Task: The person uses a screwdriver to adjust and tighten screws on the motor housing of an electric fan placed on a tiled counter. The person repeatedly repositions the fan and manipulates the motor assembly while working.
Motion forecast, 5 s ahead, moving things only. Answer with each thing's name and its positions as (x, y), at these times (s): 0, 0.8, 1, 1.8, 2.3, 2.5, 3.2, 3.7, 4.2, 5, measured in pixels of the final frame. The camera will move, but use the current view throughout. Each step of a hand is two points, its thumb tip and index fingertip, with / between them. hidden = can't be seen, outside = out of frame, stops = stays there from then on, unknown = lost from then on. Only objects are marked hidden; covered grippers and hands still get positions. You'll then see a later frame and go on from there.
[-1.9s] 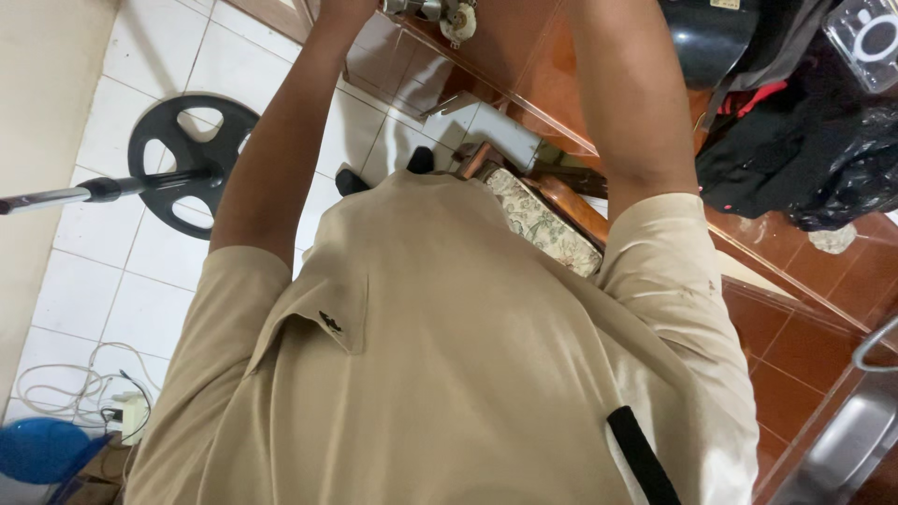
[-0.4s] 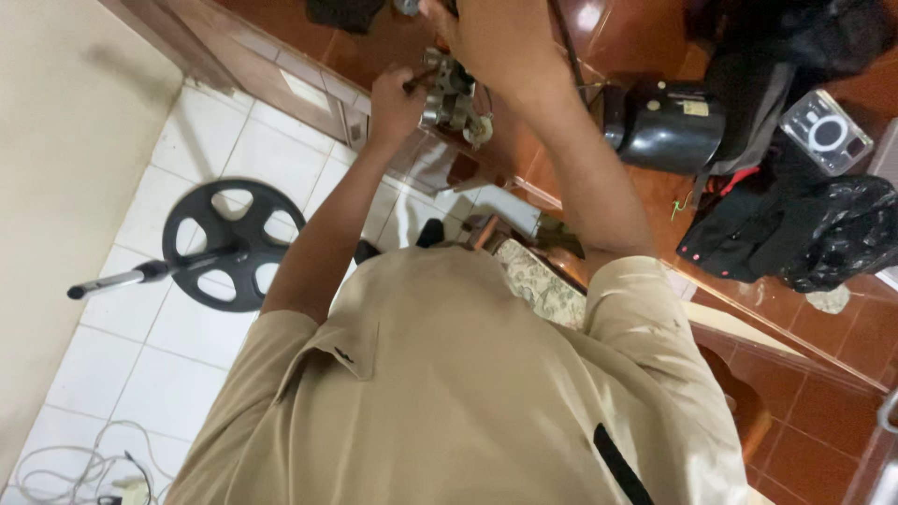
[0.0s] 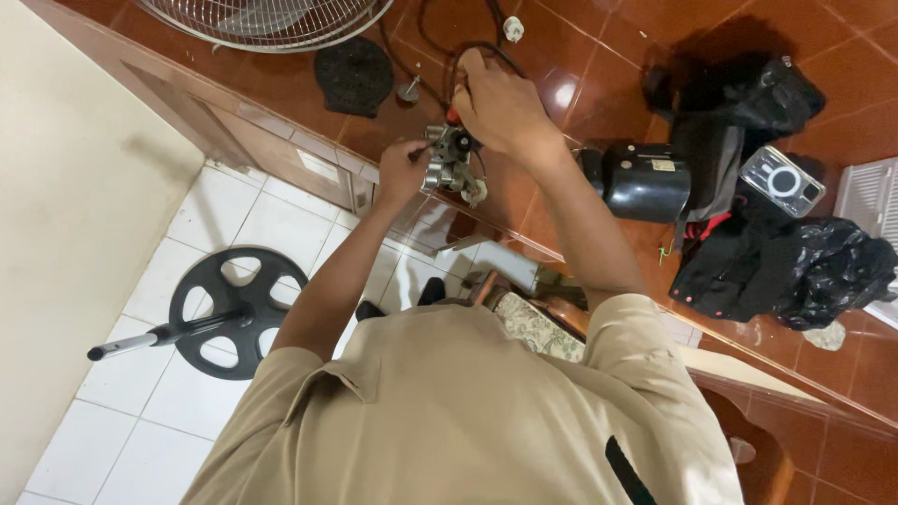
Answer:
red and black screwdriver: (455, 112) (435, 107) (428, 107) (415, 79) (425, 106) (430, 96) (446, 95) (466, 114) (474, 116) (466, 123)
metal fan motor assembly: (452, 160) (448, 155) (448, 155) (444, 148) (446, 157) (449, 152) (464, 151) (466, 148) (472, 149) (466, 155)
left hand: (429, 151)/(429, 141) (422, 148)/(422, 138) (425, 147)/(424, 139) (422, 136)/(420, 126) (423, 138)/(425, 127) (438, 153)/(430, 133) (455, 175)/(450, 138) (461, 172)/(447, 130) (466, 174)/(453, 133) (467, 177)/(448, 139)
right hand: (462, 88)/(469, 69) (419, 82)/(439, 74) (412, 75)/(432, 58) (409, 83)/(415, 60) (427, 113)/(416, 85) (434, 102)/(433, 82) (442, 104)/(455, 94) (486, 117)/(473, 94) (495, 120)/(491, 109) (479, 129)/(486, 119)

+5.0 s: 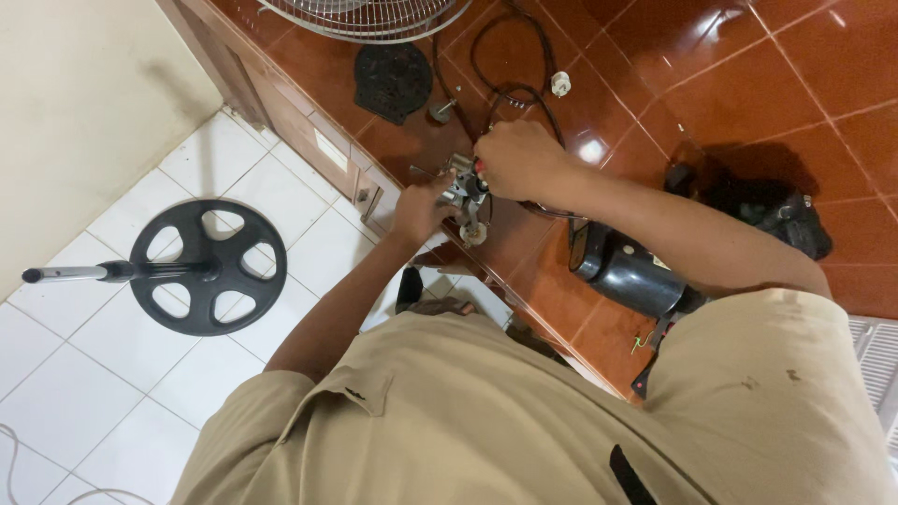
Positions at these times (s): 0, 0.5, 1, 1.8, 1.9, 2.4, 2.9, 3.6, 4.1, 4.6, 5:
red and black screwdriver: (480, 166) (487, 169) (486, 173) (484, 180) (484, 176) (482, 165) (488, 162) hidden hidden (509, 186) (525, 208)
left hand: (460, 213)/(454, 172) (459, 214)/(456, 174) (456, 213)/(458, 175) (455, 213)/(457, 175) (456, 214)/(457, 176) (455, 212)/(455, 176) (457, 210)/(455, 169) (461, 213)/(457, 169) (461, 217)/(456, 174) (466, 222)/(467, 179) (468, 232)/(466, 178)
right hand: (490, 175)/(499, 168) (489, 176)/(498, 170) (489, 182)/(490, 177) (500, 174)/(503, 170) (496, 174)/(503, 170) (492, 176)/(500, 171) (494, 176)/(508, 167) (494, 184)/(494, 177) (496, 188)/(493, 182) (493, 198)/(504, 162) (514, 217)/(525, 199)

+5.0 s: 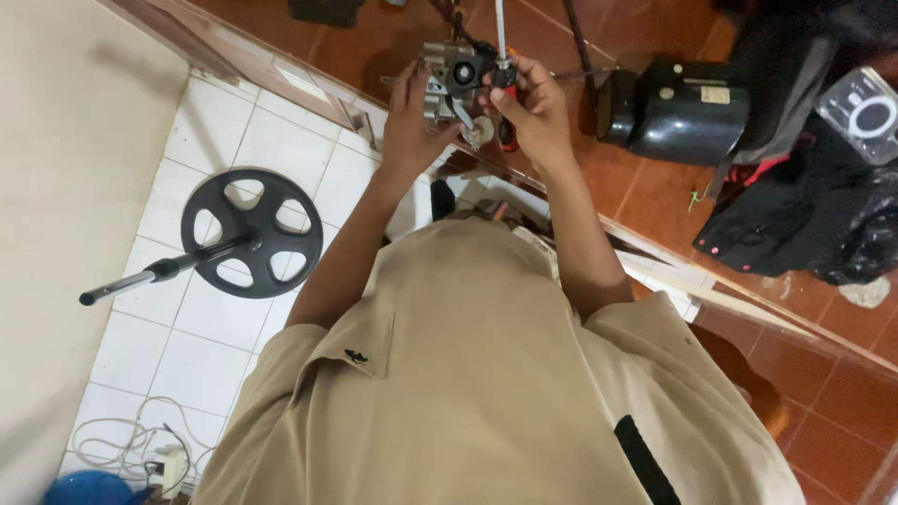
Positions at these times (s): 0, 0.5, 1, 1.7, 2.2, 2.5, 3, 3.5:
red and black screwdriver: (504, 73) (546, 97) (528, 94) (517, 69) (524, 41) (519, 19) outside outside
left hand: (457, 127)/(426, 66) (455, 127)/(430, 73) (452, 130)/(428, 73) (451, 122)/(433, 69) (428, 62)/(432, 41) (428, 21)/(425, 10) outside outside
right hand: (494, 91)/(501, 61) (536, 102)/(548, 81) (516, 106)/(530, 84) (503, 86)/(516, 59) (512, 58)/(526, 20) (509, 40)/(520, 4) (509, 1)/outside (502, 9)/outside

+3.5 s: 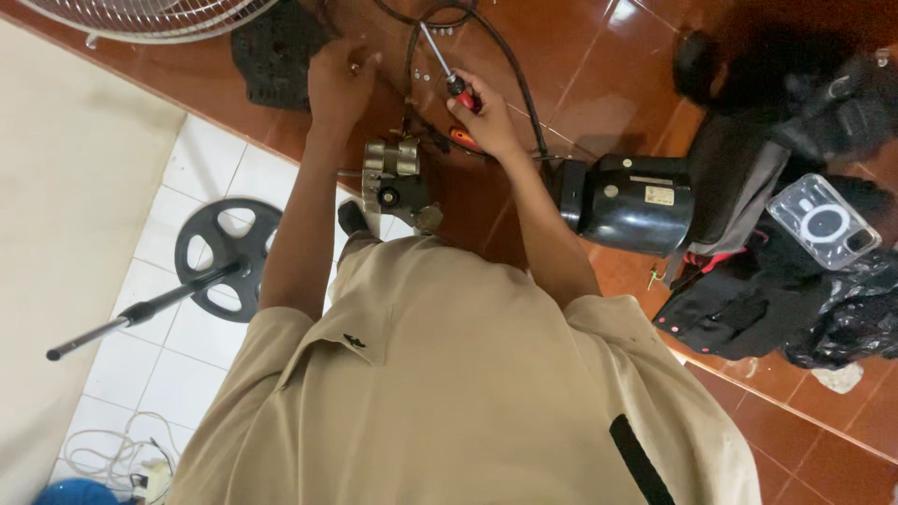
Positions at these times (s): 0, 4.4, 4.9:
red and black screwdriver: (456, 84) (490, 184) (432, 213)
right hand: (450, 108)/(454, 76) (484, 190)/(491, 180) (421, 220)/(429, 213)

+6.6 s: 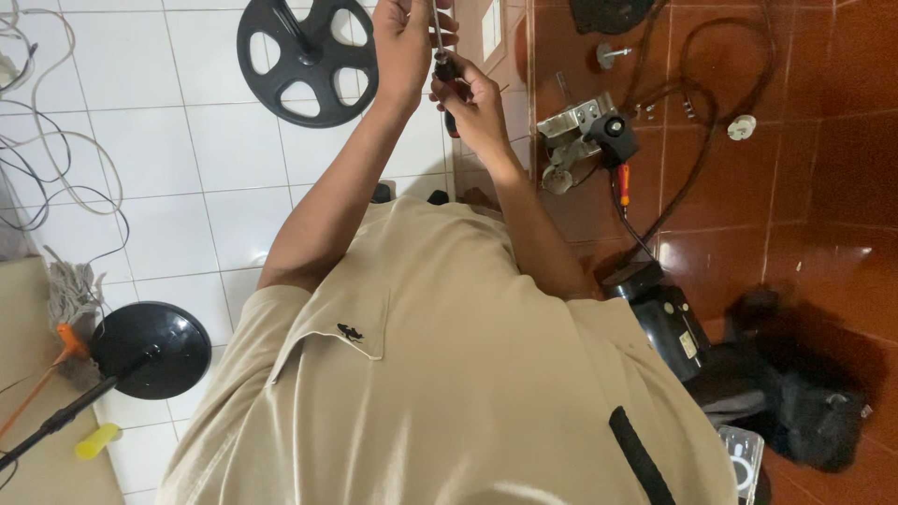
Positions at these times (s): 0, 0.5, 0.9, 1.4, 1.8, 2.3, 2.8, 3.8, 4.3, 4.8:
red and black screwdriver: (443, 67) (447, 67) (451, 65) (453, 65) (454, 65) (455, 68) (456, 68) (520, 108) (583, 149) (603, 168)
left hand: outside/(435, 3) outside outside outside outside/(455, 0) outside/(457, 2) outside/(463, 1) (540, 52)/(532, 65) (624, 104)/(625, 111) (645, 129)/(643, 135)
right hand: (434, 84)/(436, 54) (435, 84)/(438, 58) (439, 82)/(443, 55) (440, 80)/(445, 52) (441, 82)/(447, 54) (440, 81)/(448, 56) (441, 78)/(451, 52) (502, 116)/(522, 94) (561, 152)/(583, 135) (576, 167)/(602, 154)

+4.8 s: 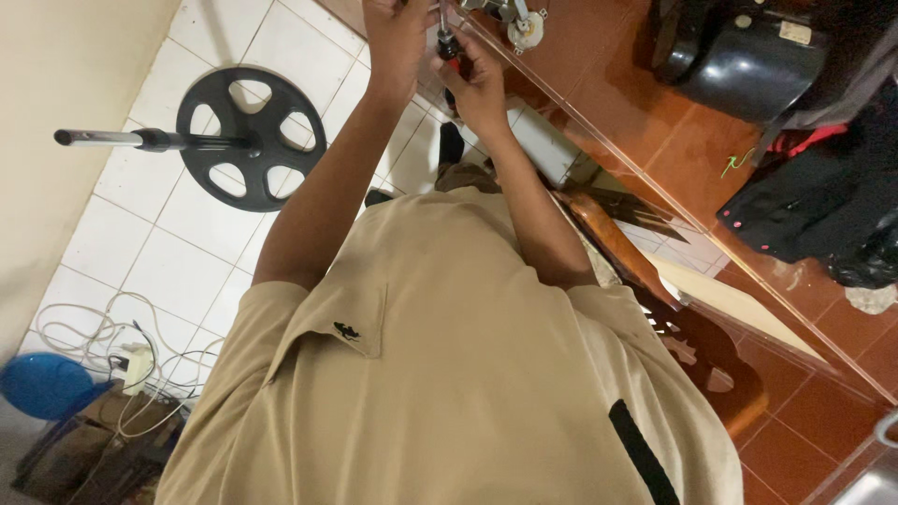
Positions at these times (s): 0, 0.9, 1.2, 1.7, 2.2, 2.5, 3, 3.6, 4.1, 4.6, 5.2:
red and black screwdriver: (448, 45) (381, 34) (376, 24) outside outside (439, 0) outside outside outside (444, 7) (451, 5)
left hand: outside outside outside outside outside outside outside outside outside outside outside/(450, 6)
right hand: (435, 66)/(441, 30) (375, 54)/(365, 19) (372, 48)/(360, 15) (393, 18)/outside (415, 9)/outside (414, 3)/outside outside outside outside (424, 2)/outside outside

